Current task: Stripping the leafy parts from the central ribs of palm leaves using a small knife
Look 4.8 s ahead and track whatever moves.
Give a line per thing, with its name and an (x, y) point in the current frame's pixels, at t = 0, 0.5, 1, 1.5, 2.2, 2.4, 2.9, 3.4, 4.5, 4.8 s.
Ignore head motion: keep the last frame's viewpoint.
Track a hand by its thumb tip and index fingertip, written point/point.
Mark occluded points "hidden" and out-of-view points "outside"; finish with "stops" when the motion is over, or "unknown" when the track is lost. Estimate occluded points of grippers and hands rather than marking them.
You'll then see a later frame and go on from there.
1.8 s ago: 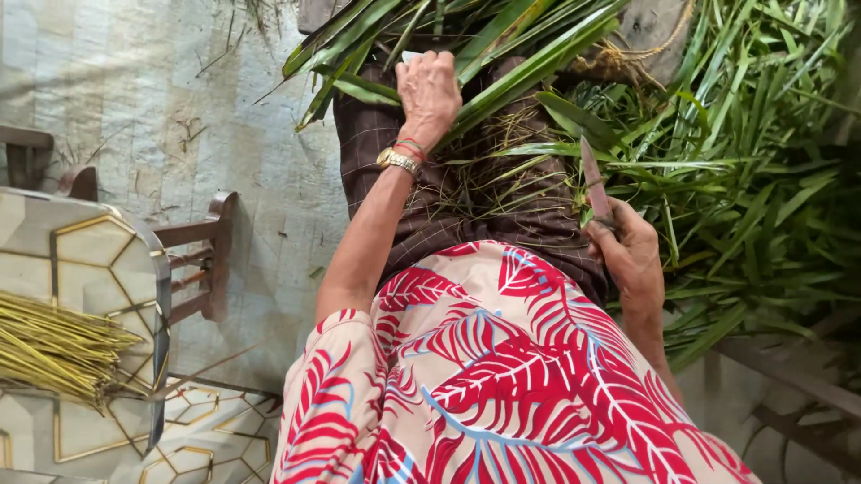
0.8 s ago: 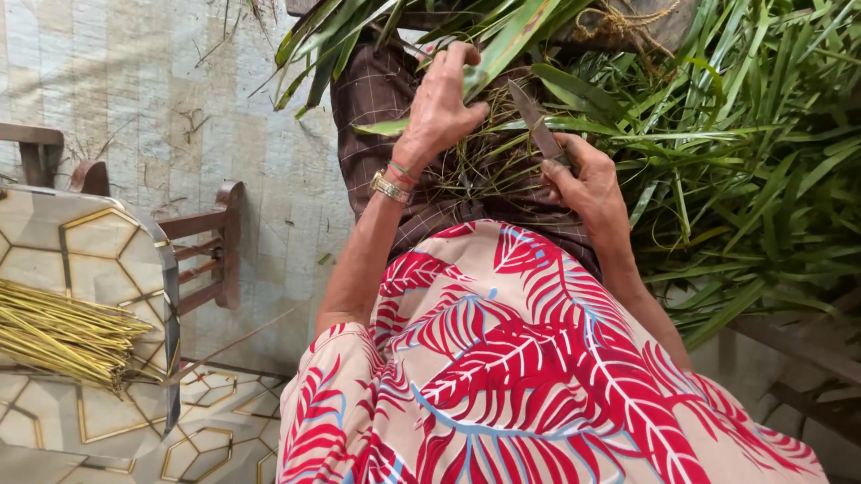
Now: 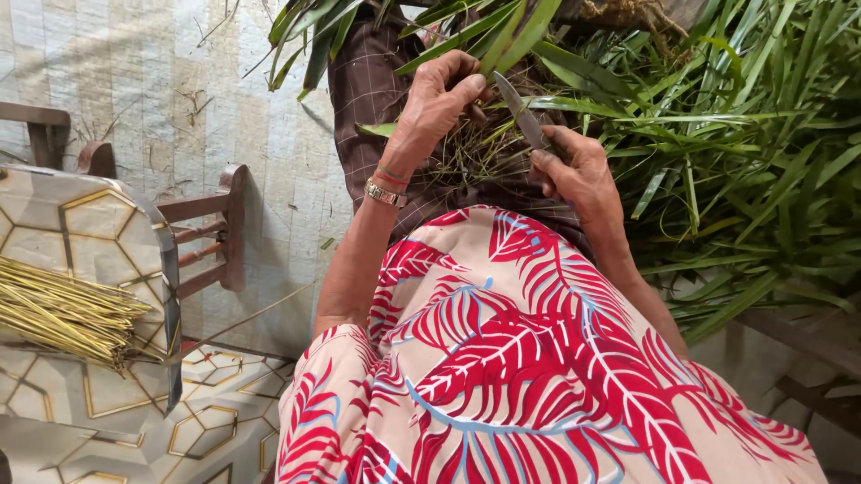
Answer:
small knife with purple handle: (530, 129) (544, 138) (548, 147) (541, 152) (535, 143) (539, 148) (543, 164) (545, 165) (549, 153) (555, 173)
palm leaf with yellow central rib: (511, 40) (532, 57) (536, 69) (527, 69) (551, 81) (552, 83) (545, 82) (540, 83) (576, 95) (548, 89)
left hand: (480, 83)/(484, 81) (494, 105)/(495, 104) (485, 122)/(483, 114) (491, 113)/(490, 107) (503, 124)/(505, 120) (511, 130)/(509, 112) (503, 127)/(502, 120) (505, 126)/(502, 120) (527, 156)/(526, 150) (517, 141)/(517, 136)
right hand: (539, 159)/(530, 137) (549, 167)/(542, 143) (554, 178)/(544, 157) (547, 180)/(533, 161) (542, 169)/(532, 153) (546, 175)/(536, 158) (551, 190)/(539, 174) (553, 190)/(541, 177) (551, 177)/(539, 169) (564, 204)/(553, 196)

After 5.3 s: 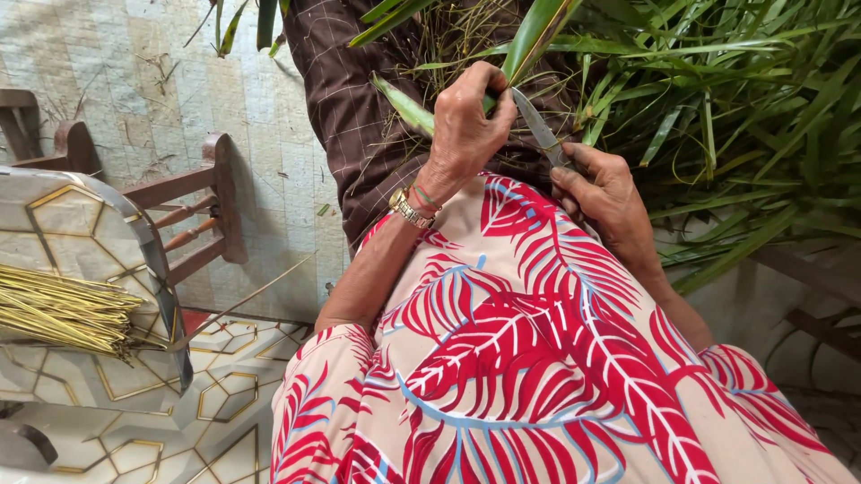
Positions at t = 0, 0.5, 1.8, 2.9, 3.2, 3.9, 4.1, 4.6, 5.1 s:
small knife with purple handle: (549, 141) (548, 140) outside (665, 96) (726, 130) (818, 148) (772, 141) (584, 115) (575, 109)
palm leaf with yellow central rib: (534, 38) (533, 40) outside outside outside outside outside (603, 7) (635, 25)
left hand: (506, 93)/(504, 89) (508, 97)/(504, 94) (455, 57)/(447, 51) (517, 39)/(526, 45) outside (382, 13)/(386, 14) (368, 12)/(370, 6) (541, 76)/(545, 73) (565, 90)/(569, 97)
right hand: (559, 177)/(547, 167) (558, 174)/(546, 166) outside (597, 104)/(608, 83) (681, 121)/(680, 119) (836, 109)/(828, 131) (801, 121)/(820, 122) (589, 144)/(589, 90) (577, 134)/(583, 92)

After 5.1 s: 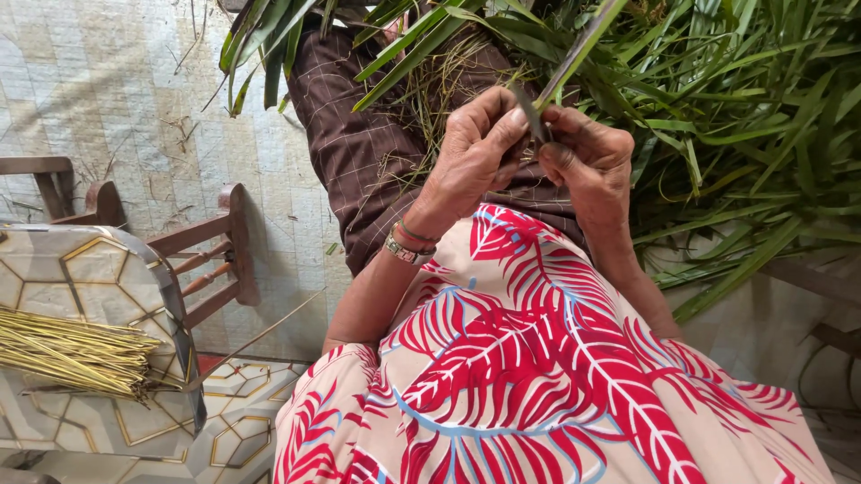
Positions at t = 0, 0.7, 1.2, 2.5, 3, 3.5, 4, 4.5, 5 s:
small knife with purple handle: (540, 130) (607, 89) (617, 64) (601, 73) (505, 135) (514, 117) (593, 79) (679, 43) (619, 99)
palm leaf with yellow central rib: (576, 56) (571, 83) (560, 82) (510, 61) (556, 54) (550, 52) (550, 76) (542, 85) (598, 2)
left hand: (523, 115)/(528, 121) (499, 161)/(497, 169) (461, 179)/(462, 186) (401, 179)/(406, 184) (489, 113)/(497, 107) (499, 112)/(502, 90) (490, 134)/(495, 121) (420, 167)/(426, 158) (523, 56)/(506, 54)
right hand: (544, 152)/(545, 116) (616, 79)/(625, 41) (636, 51)/(643, 16) (594, 84)/(600, 55) (505, 138)/(503, 107) (516, 123)/(511, 91) (611, 43)/(601, 18) (705, 5)/outside (603, 89)/(601, 55)

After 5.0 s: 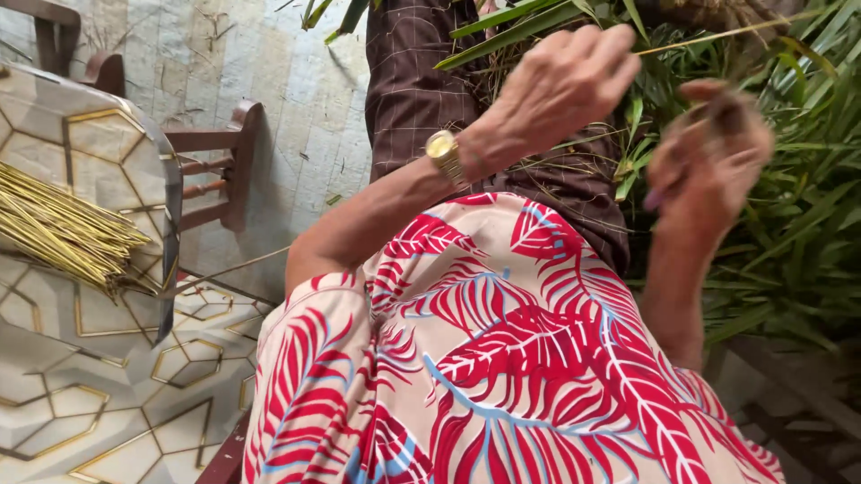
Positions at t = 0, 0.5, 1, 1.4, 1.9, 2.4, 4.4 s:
small knife with purple handle: (706, 134) (550, 67) (529, 77) (515, 111) (647, 110) (692, 152) hidden
palm leaf with yellow central rib: (713, 36) (694, 30) (694, 67) (704, 64) (768, 74) (734, 79) (695, 93)
left hand: (617, 67)/(603, 59) (581, 105)/(555, 136) (618, 116)/(596, 124) (627, 68)/(621, 74) (645, 83)/(625, 84) (646, 86)/(632, 95) (638, 98)/(629, 103)
right hand: (696, 121)/(701, 88) (514, 74)/(491, 53) (494, 94)/(471, 94) (485, 127)/(461, 129) (614, 95)/(593, 84) (667, 125)/(665, 125) unknown

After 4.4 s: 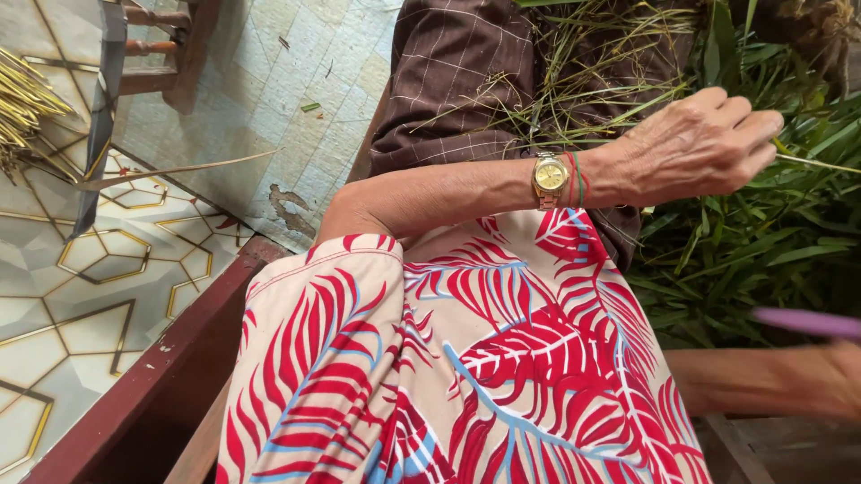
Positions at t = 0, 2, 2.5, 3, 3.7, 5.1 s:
small knife with purple handle: hidden (770, 263) (757, 231) (770, 198) (809, 181) (720, 143)
palm leaf with yellow central rib: (818, 164) hidden (828, 196) outside outside (818, 133)

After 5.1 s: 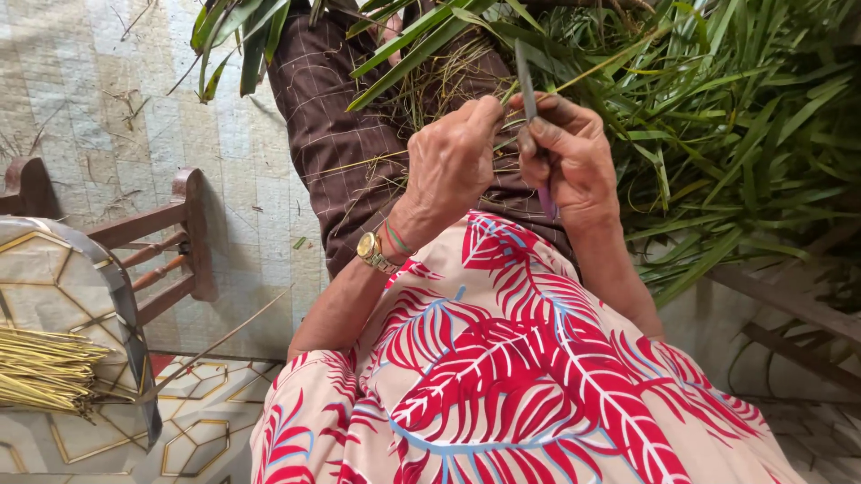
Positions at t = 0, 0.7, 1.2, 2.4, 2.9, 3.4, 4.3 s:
small knife with purple handle: (531, 118) (599, 90) (557, 105) (572, 111) (603, 105) (581, 120) (527, 153)
palm leaf with yellow central rib: (579, 78) (519, 78) (532, 106) (506, 122) (378, 133) hidden hidden
left hand: (491, 121)/(490, 122) (448, 126)/(446, 125) (473, 153)/(472, 152) (460, 152)/(461, 158) (333, 155)/(322, 149) outside unknown
right hand: (532, 123)/(522, 101) (595, 86)/(596, 63) (559, 101)/(547, 78) (580, 77)/(570, 63) (602, 85)/(597, 63) (582, 105)/(574, 87) (528, 156)/(519, 138)

